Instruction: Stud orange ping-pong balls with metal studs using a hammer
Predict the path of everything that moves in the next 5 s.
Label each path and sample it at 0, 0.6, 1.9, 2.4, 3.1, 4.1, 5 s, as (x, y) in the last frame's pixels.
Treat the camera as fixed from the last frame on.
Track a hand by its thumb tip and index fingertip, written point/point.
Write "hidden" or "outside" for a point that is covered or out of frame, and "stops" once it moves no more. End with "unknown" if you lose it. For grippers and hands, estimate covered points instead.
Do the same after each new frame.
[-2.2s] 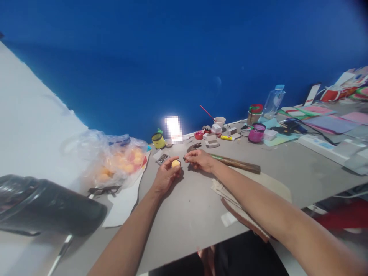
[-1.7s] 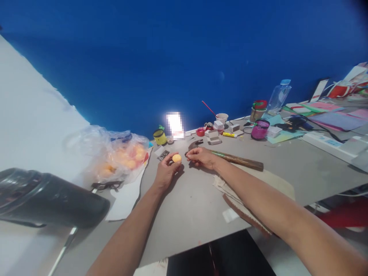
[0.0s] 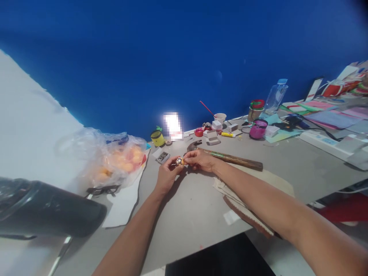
orange studded ping-pong ball: (180, 161) (180, 162) hidden (178, 164) (174, 161) (172, 161) (179, 164)
claw hammer with wooden handle: (225, 158) (225, 158) (225, 158) (225, 158) (224, 158) (209, 148) (222, 157)
right hand: (184, 161)/(185, 160) (182, 162)/(186, 161) (180, 165)/(183, 164) (179, 165)/(182, 164) (200, 154)/(204, 150) (189, 149)/(188, 142) (199, 152)/(198, 149)

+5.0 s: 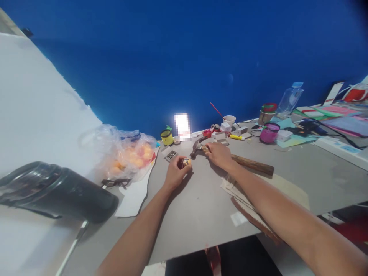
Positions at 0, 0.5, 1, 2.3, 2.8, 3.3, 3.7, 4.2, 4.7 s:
right hand: (206, 152)/(206, 149) (205, 150)/(205, 148) (171, 154)/(169, 152) (168, 156)/(166, 155) (167, 155)/(165, 152) (168, 157)/(165, 153) (168, 156)/(165, 154) (167, 153)/(166, 151) (171, 146)/(170, 148)

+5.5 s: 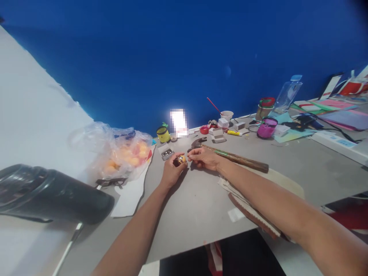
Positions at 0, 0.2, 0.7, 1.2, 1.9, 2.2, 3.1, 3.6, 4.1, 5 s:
claw hammer with wooden handle: (229, 156) (229, 156) (229, 156) (229, 156) (229, 156) (229, 156) (229, 156) (229, 156) (228, 155) (216, 145)
right hand: (187, 158)/(189, 156) (188, 156)/(190, 156) (188, 158)/(189, 158) (187, 161)/(189, 159) (186, 160)/(189, 160) (185, 161)/(189, 160) (187, 165)/(189, 162) (185, 164)/(188, 161) (198, 149)/(201, 147) (195, 145)/(191, 140)

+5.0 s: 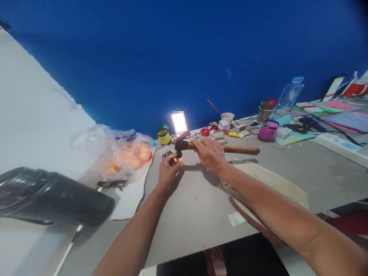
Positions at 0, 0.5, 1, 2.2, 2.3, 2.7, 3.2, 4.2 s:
orange studded ping-pong ball: (178, 161) (179, 160) (179, 160) (185, 164) (186, 166) (185, 167) (184, 166) (180, 162)
claw hammer with wooden handle: (216, 148) (216, 147) (226, 152) (228, 157) stops
left hand: (184, 163)/(180, 157) (184, 163)/(180, 158) (184, 165)/(181, 155) (190, 169)/(190, 163) (190, 169)/(190, 163) (189, 169)/(188, 166) (189, 169)/(189, 165) (186, 160)/(186, 159)
right hand: (196, 148)/(192, 142) (196, 146)/(193, 141) (204, 150)/(201, 146) (198, 149)/(196, 149) (191, 150)/(189, 152) (167, 154)/(165, 153) (165, 156)/(162, 152) (182, 161)/(186, 163)

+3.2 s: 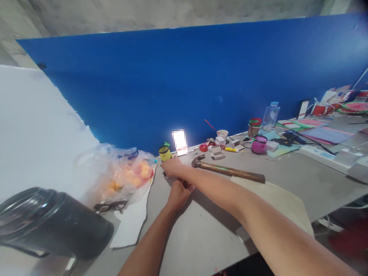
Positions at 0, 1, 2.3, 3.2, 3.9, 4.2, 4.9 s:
left hand: (193, 185)/(192, 181) (190, 175)/(189, 174) (192, 179)/(187, 171) (192, 178)/(184, 172) (193, 180)/(188, 171) (194, 180)/(187, 170) (195, 182)/(189, 174)
right hand: (167, 173)/(164, 170) (186, 176)/(189, 178) (190, 169)/(193, 169) (191, 174)/(193, 171) stops

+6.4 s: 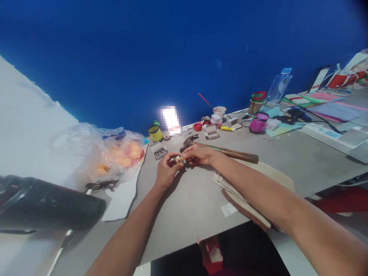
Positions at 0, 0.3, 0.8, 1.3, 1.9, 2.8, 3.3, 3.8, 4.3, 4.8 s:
orange studded ping-pong ball: (179, 159) (179, 160) (179, 160) (178, 159) (178, 157) (172, 158) (168, 158) stops
claw hammer with wooden handle: (220, 151) (220, 151) (220, 151) (220, 151) (220, 151) (220, 151) (209, 143) (203, 144) (201, 142) (221, 149)
left hand: (184, 164)/(179, 156) (185, 165)/(179, 156) (184, 164)/(178, 156) (183, 162)/(177, 155) (183, 160)/(177, 154) (177, 159)/(174, 152) (174, 158)/(171, 153) (176, 158)/(173, 156) (174, 159)/(171, 157) (172, 156)/(171, 151)
right hand: (181, 159)/(183, 156) (180, 158)/(182, 156) (179, 159)/(183, 157) (180, 159)/(181, 157) (179, 156)/(181, 155) (197, 149)/(200, 144) (188, 144)/(188, 137) (184, 145)/(184, 142) (181, 145)/(181, 144) (198, 146)/(198, 143)

